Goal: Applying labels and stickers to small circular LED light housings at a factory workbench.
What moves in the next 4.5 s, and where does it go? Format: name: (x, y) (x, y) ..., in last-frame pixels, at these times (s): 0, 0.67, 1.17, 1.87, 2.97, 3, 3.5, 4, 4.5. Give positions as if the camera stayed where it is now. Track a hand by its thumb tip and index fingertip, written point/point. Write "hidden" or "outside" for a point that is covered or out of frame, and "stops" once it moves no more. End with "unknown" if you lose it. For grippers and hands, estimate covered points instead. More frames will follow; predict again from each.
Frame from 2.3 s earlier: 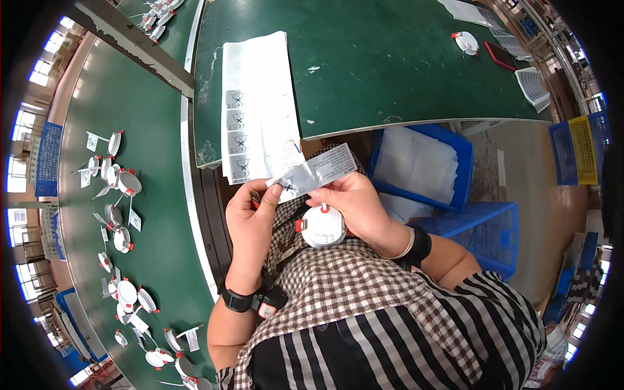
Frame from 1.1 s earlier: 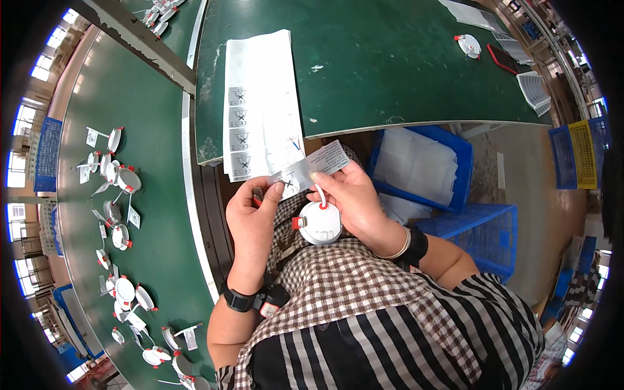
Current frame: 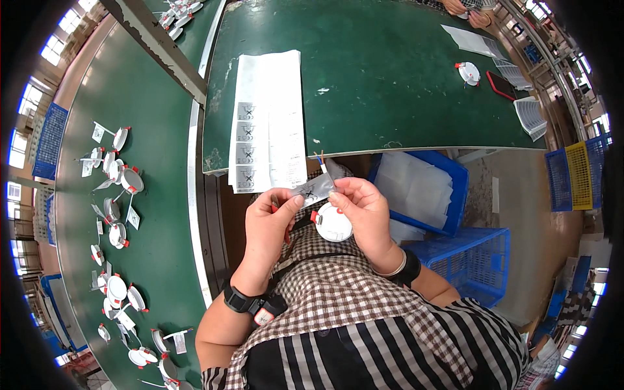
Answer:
white round LED downlight with red clips: (333, 222) (311, 238) (309, 239) (310, 240) (313, 240) (313, 240) (312, 240) (312, 241) (314, 235)
small red utility knife: (276, 207) (278, 213) (275, 211) (276, 208) (277, 210) (277, 209) (274, 206) (280, 236) (269, 205)
left hand: (301, 199)/(296, 199) (302, 202)/(291, 185) (298, 201)/(273, 170) (298, 200)/(274, 167) (300, 201)/(277, 171) (299, 201)/(277, 171) (296, 199)/(291, 187) (296, 195)/(296, 198) (288, 193)/(287, 196)
right hand: (334, 196)/(335, 181) (330, 195)/(321, 187) (329, 193)/(320, 185) (329, 193)/(320, 187) (328, 194)/(320, 189) (328, 194)/(321, 189) (327, 194)/(317, 191) (326, 192)/(316, 191) (321, 189)/(315, 189)

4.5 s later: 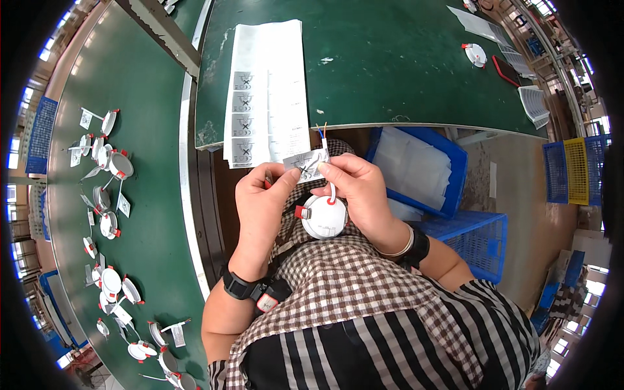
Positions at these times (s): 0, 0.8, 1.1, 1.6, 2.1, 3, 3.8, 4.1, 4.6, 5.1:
white round LED downlight with red clips: (324, 216) (265, 215) (111, 262) (104, 255) stops
silver printed label: (306, 166) (224, 169) (170, 220) (123, 277) stops
silver printed label: (264, 81) (264, 81) (264, 81) (264, 81) (264, 81) (264, 81) (325, 143) (268, 138) (279, 148) (290, 138)
small red utility knife: (268, 183) (171, 268) (153, 286) (211, 136) (229, 93) (228, 86) (298, 203) (266, 180) (223, 149) (228, 177)
left hand: (290, 170)/(289, 173) (247, 217)/(245, 196) (122, 277)/(132, 265) (205, 136)/(217, 133) (225, 95)/(221, 92) (223, 87)/(220, 88) (291, 190)/(277, 180) (233, 153)/(217, 149) (249, 153)/(231, 122) (235, 164)/(236, 159)
right hand: (326, 165)/(319, 165) (318, 153)/(302, 145) (318, 136)/(305, 130) (334, 144)/(318, 133) (269, 93)/(258, 74) (263, 102)/(253, 78) (252, 62)/(258, 69) (268, 134)/(265, 118) (303, 143)/(310, 142) (408, 73)/(398, 65)

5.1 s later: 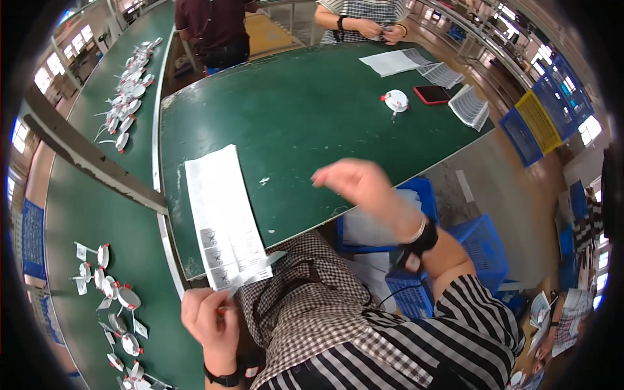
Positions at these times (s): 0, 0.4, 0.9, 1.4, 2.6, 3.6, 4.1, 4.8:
white round LED downlight with red clips: (396, 100) (395, 102) (345, 230) (300, 310) (295, 312) (293, 310) (294, 310) (296, 304)
silver printed label: (255, 272) (248, 284) (275, 300) (276, 284) (268, 277) (264, 276) (264, 277) (262, 281)
small red utility knife: (222, 310) (214, 319) (227, 316) (239, 313) (234, 308) (227, 312) (230, 311) (240, 307)
left hand: (224, 298)/(224, 298) (216, 307)/(215, 306) (234, 314)/(230, 312) (249, 302)/(253, 306) (243, 296)/(248, 298) (241, 296)/(240, 299) (243, 296)/(243, 299) (253, 293)/(243, 282)
right hand: (333, 181)/(324, 176) (404, 108)/(398, 100) (327, 190)/(319, 192) (282, 289)/(272, 282) (275, 278)/(269, 284) (271, 284)/(268, 253) (278, 294)/(289, 243) (279, 289)/(272, 271)

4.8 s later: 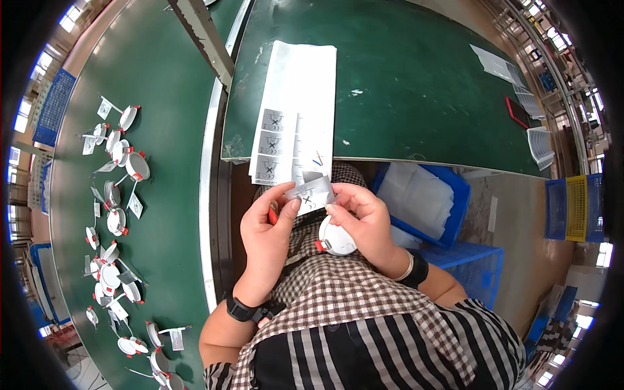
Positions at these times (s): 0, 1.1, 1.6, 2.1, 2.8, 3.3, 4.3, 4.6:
small red utility knife: (273, 214) (269, 211) (270, 213) (270, 213) (268, 211) (272, 213) (272, 206) (270, 201)
left hand: (297, 203)/(290, 186) (294, 201)/(262, 165) (291, 202)/(260, 165) (291, 201)/(259, 165) (291, 201)/(258, 164) (291, 201)/(262, 164) (300, 196)/(269, 158) (298, 192)/(272, 156)
right hand: (329, 210)/(328, 188) (322, 199)/(315, 192) (323, 197)/(316, 188) (323, 198)/(316, 192) (322, 196)/(315, 193) (322, 194)/(318, 188) (333, 190)/(325, 186) (335, 187)/(325, 185)

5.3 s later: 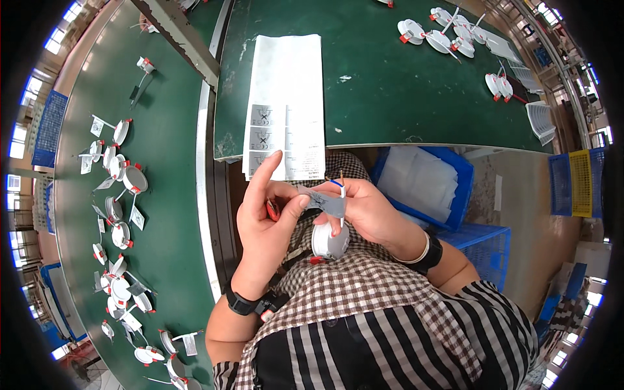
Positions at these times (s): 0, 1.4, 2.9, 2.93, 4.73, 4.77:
white round LED downlight with red clips: (330, 240) (327, 232) (334, 220) (334, 221) (329, 228) (329, 229)
silver printed label: (324, 202) (317, 195) (308, 180) (308, 180) (322, 190) (319, 189)
small red utility knife: (273, 210) (279, 212) (260, 212) (259, 212) (261, 207) (261, 207)
left hand: (307, 200)/(275, 153) (303, 202)/(283, 158) (287, 203)/(262, 177) (286, 202)/(261, 178) (286, 194)/(284, 196) (284, 193)/(282, 196)
right hand: (322, 195)/(306, 192) (327, 179)/(323, 180) (323, 198)/(340, 148) (322, 198)/(339, 149) (316, 192)/(310, 185) (317, 193)/(310, 185)

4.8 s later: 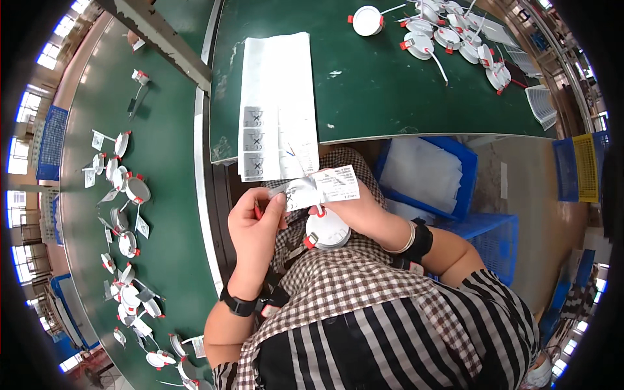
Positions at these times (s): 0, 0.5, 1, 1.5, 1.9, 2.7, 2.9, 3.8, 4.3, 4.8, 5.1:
white round LED downlight with red clips: (328, 229) (326, 230) (328, 224) (327, 227) (328, 227) (328, 227) (328, 226) (330, 206) (349, 181) (337, 198) (329, 206)
silver printed label: (316, 189) (306, 188) (309, 189) (306, 189) (309, 182) (310, 182) (310, 181) (313, 161) (329, 148) (319, 160) (316, 161)
small red utility knife: (258, 211) (255, 212) (252, 212) (244, 221) (254, 215) (255, 212) (256, 212) (259, 204) (274, 187) (287, 194) (286, 194)
left hand: (280, 196)/(278, 198) (276, 195)/(273, 199) (271, 196)/(268, 199) (259, 201)/(259, 204) (275, 197)/(273, 199) (276, 195)/(274, 198) (276, 195)/(274, 197) (281, 186)/(278, 183) (298, 172)/(294, 168) (304, 175)/(296, 164) (301, 177)/(284, 147)
right hand: (314, 194)/(307, 185) (314, 191)/(309, 187) (317, 190)/(312, 191) (316, 194)/(309, 187) (316, 203)/(307, 198) (317, 192)/(310, 203) (318, 191)/(310, 203) (324, 173)/(350, 123) (342, 164)/(374, 114) (337, 165)/(332, 150) (334, 164)/(326, 154)

